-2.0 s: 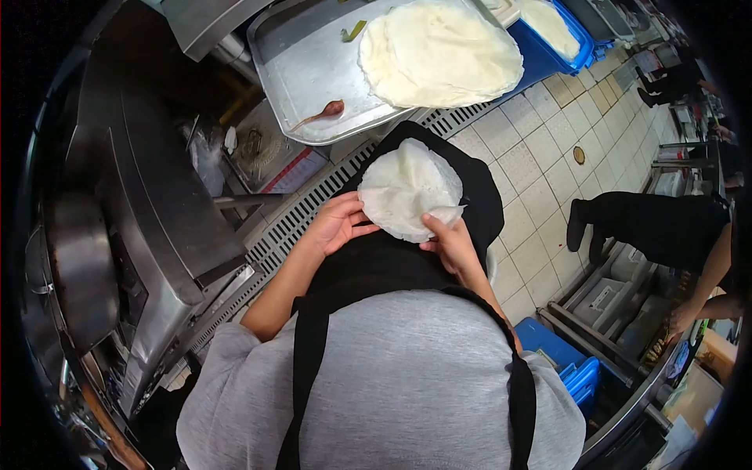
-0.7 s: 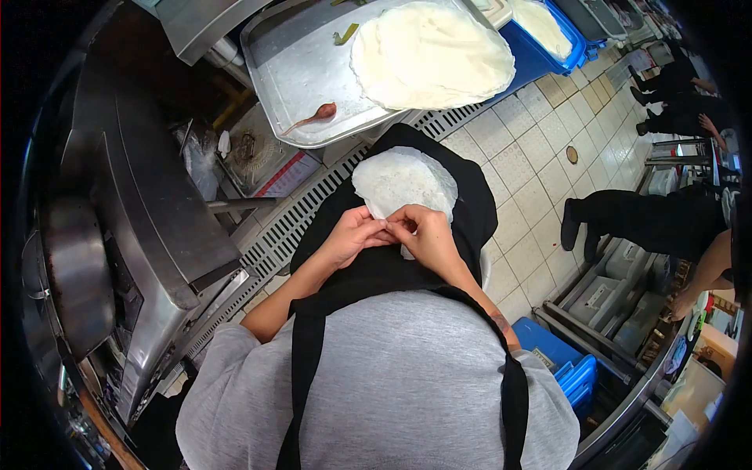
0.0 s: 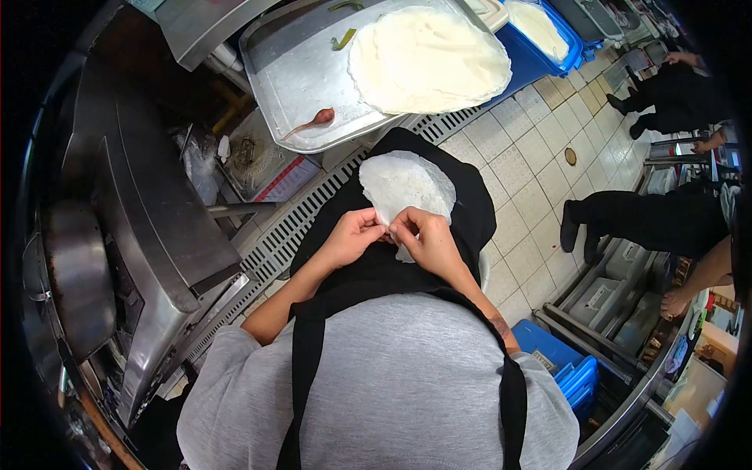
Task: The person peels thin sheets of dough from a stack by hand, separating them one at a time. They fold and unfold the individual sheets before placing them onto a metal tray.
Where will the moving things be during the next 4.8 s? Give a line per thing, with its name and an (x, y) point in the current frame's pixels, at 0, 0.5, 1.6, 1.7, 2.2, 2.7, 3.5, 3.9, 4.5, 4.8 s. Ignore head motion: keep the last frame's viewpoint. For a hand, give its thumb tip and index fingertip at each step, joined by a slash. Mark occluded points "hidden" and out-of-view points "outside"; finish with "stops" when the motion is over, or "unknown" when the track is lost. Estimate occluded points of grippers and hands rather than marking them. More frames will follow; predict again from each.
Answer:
thin round dough sheet: (408, 192) (405, 193) (400, 206) (400, 205) (401, 201) (398, 211) (397, 209) (404, 203) (408, 207) (401, 197)
left hand: (385, 226)/(391, 228) (366, 206)/(379, 209) (366, 220)/(370, 231) (372, 221)/(374, 229) (381, 205)/(382, 202) (367, 210)/(362, 220) (380, 204)/(378, 210) (387, 210)/(380, 204) (384, 202)/(380, 204) (390, 205)/(386, 196)
right hand: (396, 227)/(400, 228) (390, 232)/(394, 233) (424, 201)/(433, 207) (423, 203)/(430, 203) (395, 220)/(396, 197) (419, 193)/(420, 193) (417, 192)/(427, 199) (424, 194)/(431, 198) (428, 191)/(437, 198) (428, 188)/(432, 194)

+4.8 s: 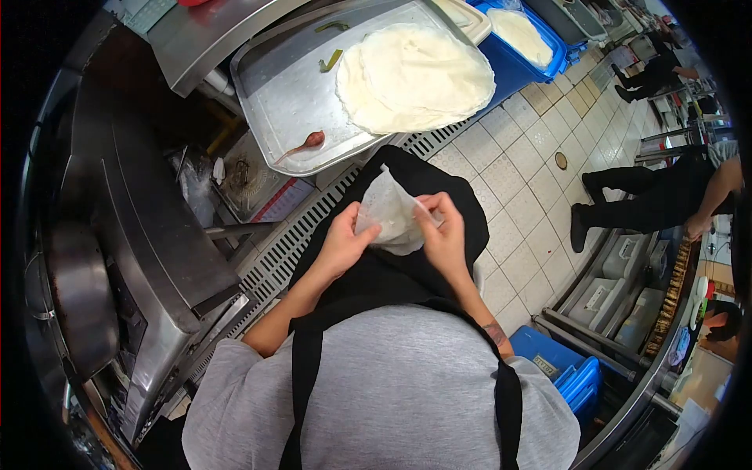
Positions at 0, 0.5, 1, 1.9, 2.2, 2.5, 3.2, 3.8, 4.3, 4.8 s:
thin round dough sheet: (391, 215) (393, 233) (391, 208) (405, 215) (407, 225) (405, 234) (391, 233) (396, 214) (395, 213) (389, 224)
left hand: (381, 223)/(378, 215) (386, 226)/(376, 228) (381, 230)/(375, 207) (375, 220)/(364, 209) (408, 258)/(399, 219) (394, 228)/(386, 225) (387, 236)/(374, 232) (351, 199)/(338, 205) (335, 194)/(324, 201) (371, 232)/(359, 233)
right hand: (417, 206)/(422, 211) (406, 218)/(410, 216) (416, 224)/(421, 225) (446, 202)/(454, 203) (415, 236)/(416, 219) (427, 227)/(421, 210) (410, 238)/(402, 224) (452, 212)/(445, 204) (469, 211)/(462, 204) (407, 242)/(418, 204)

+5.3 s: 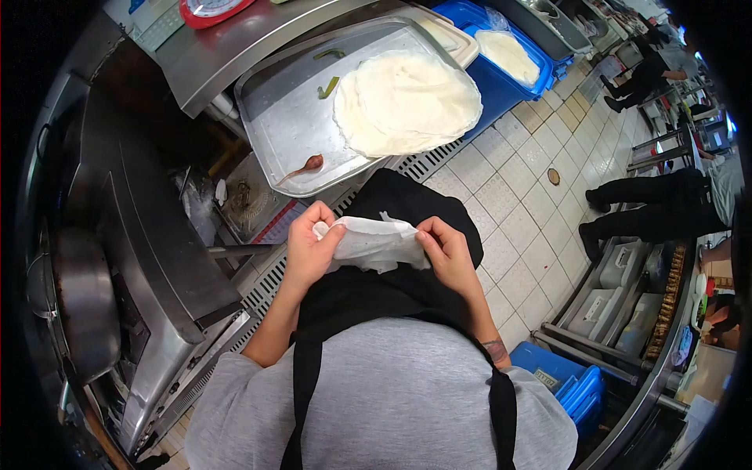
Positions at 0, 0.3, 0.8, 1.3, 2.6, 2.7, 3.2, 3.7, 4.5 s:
thin round dough sheet: (375, 242) (376, 238) (364, 222) (366, 225) (348, 217) (345, 218) (356, 227) (376, 234) (370, 246)
thin translucent dough sheet: hidden hidden hidden hidden (432, 218) (433, 221) (481, 229) (497, 221) (383, 207)
left hand: (343, 225)/(331, 230) (339, 212)/(329, 226) (297, 193)/(292, 209) (324, 207)/(317, 218) (272, 183)/(271, 195) (268, 184)/(267, 195) (335, 213)/(358, 189) (347, 245)/(348, 218) (331, 228)/(350, 231)
right hand: (419, 231)/(419, 234) (433, 220)/(430, 224) (452, 217)/(448, 222) (437, 217)/(435, 218) (471, 220)/(466, 223) (473, 223)/(468, 224) (511, 222)/(506, 224) (518, 224)/(514, 223) (405, 230)/(407, 235)

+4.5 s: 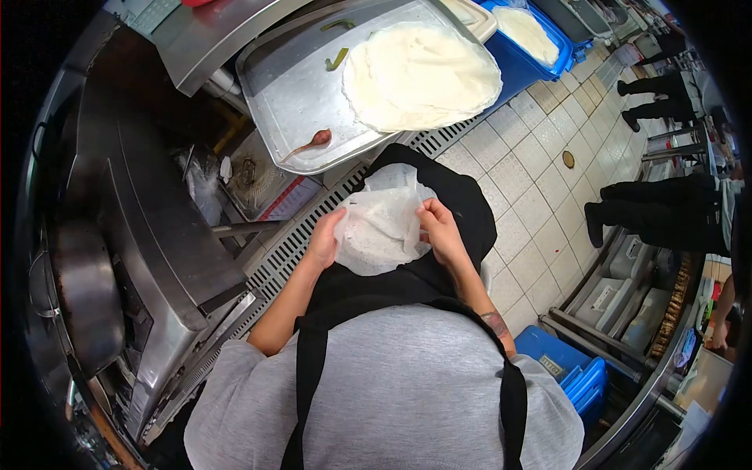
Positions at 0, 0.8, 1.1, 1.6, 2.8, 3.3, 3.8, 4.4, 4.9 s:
thin round dough sheet: (381, 226) (387, 213) (387, 213) (386, 212) (390, 210) (436, 175) (483, 200) (539, 116) (501, 77)
thin translucent dough sheet: (395, 184) (393, 200) (395, 198) (386, 207) (390, 207) (443, 179) (510, 200) (558, 106) (518, 61)
left hand: (339, 206)/(360, 209) (346, 205)/(347, 205) (343, 206)/(342, 209) (343, 194)/(346, 198) (346, 204)/(342, 203) (379, 203)/(381, 187) (436, 140)/(450, 124) (518, 115)/(520, 105) (465, 61)/(474, 51)
right hand: (418, 210)/(420, 215) (422, 212)/(433, 197) (429, 222)/(438, 204) (402, 178)/(404, 166) (402, 182)/(414, 172) (506, 178)/(509, 165) (571, 172)/(568, 166) (601, 116)/(599, 119) (570, 68)/(569, 71)

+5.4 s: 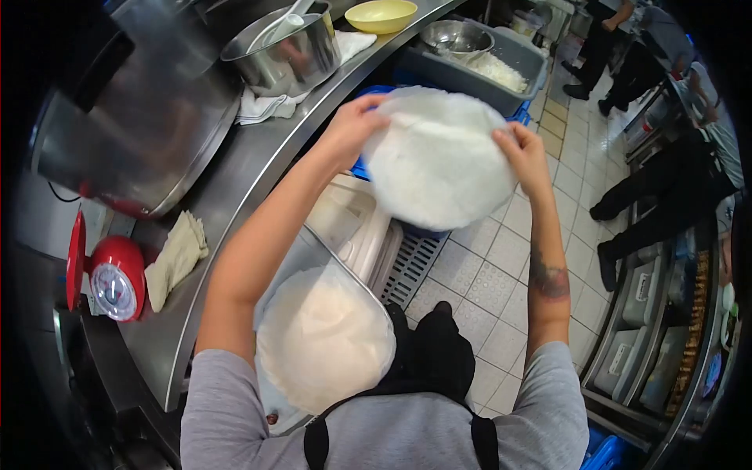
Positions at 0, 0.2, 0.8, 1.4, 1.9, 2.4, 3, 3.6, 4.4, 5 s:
thin round dough sheet: (438, 157) (442, 157) (448, 144) stops
thin round dough sheet: (327, 337) (327, 337) (327, 337) (322, 347) (310, 365) (332, 350) (311, 363) (320, 350) stops
left hand: (389, 122)/(394, 103) (386, 122)/(384, 101) (268, 352)/(255, 337) (290, 358)/(273, 344) (322, 385)/(307, 367) (270, 377)/(261, 366) (274, 371)/(274, 355) (273, 346)/(271, 351) stops
right hand: (494, 133)/(493, 137) (479, 134)/(481, 137) (426, 166)/(430, 145) (343, 361)/(320, 323) (315, 365)/(315, 363) (382, 301)/(364, 297) (280, 396)/(272, 368) (323, 391)/(318, 382) (309, 381)/(310, 372) (307, 399)/(309, 393)

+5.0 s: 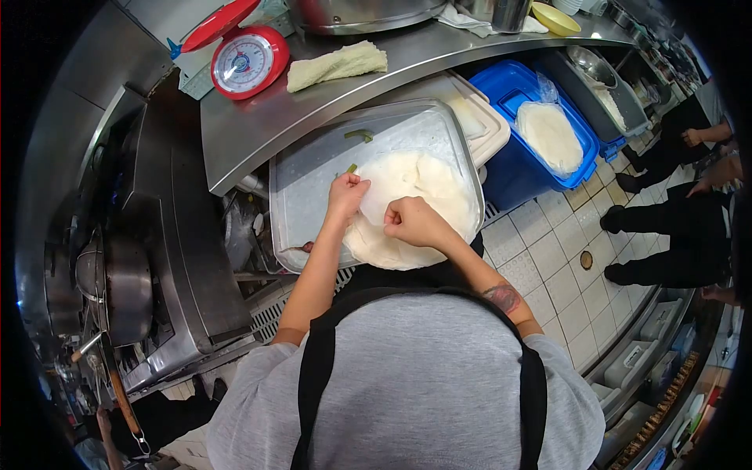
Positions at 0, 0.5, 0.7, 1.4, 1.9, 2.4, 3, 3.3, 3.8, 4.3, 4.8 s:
thin round dough sheet: (408, 204) (407, 207) (408, 208) (418, 195) (477, 111) (548, 130) stops
stack of round dough sheets: hidden hidden hidden (402, 211) (402, 211) (402, 211) (402, 211) (402, 211) (402, 211) (408, 209) (427, 200)
left hand: (368, 182)/(362, 182) (370, 214)/(355, 199) (378, 196)/(371, 175) (393, 222)/(391, 212) (478, 76)/(476, 76) (553, 91)/(552, 95) (536, 114)/(539, 107) (498, 125)/(504, 116) (358, 212)/(348, 190) (359, 203)/(365, 202) (387, 207)/(387, 198)
right hand: (390, 228)/(392, 226) (384, 248)/(386, 237) (400, 213)/(394, 195) (419, 155)/(412, 143) (528, 123)/(527, 115) (590, 146)/(588, 150) (574, 145)/(585, 142) (575, 151)/(586, 142) (556, 153)/(570, 143) (410, 232)/(414, 196) (391, 219)/(400, 212)

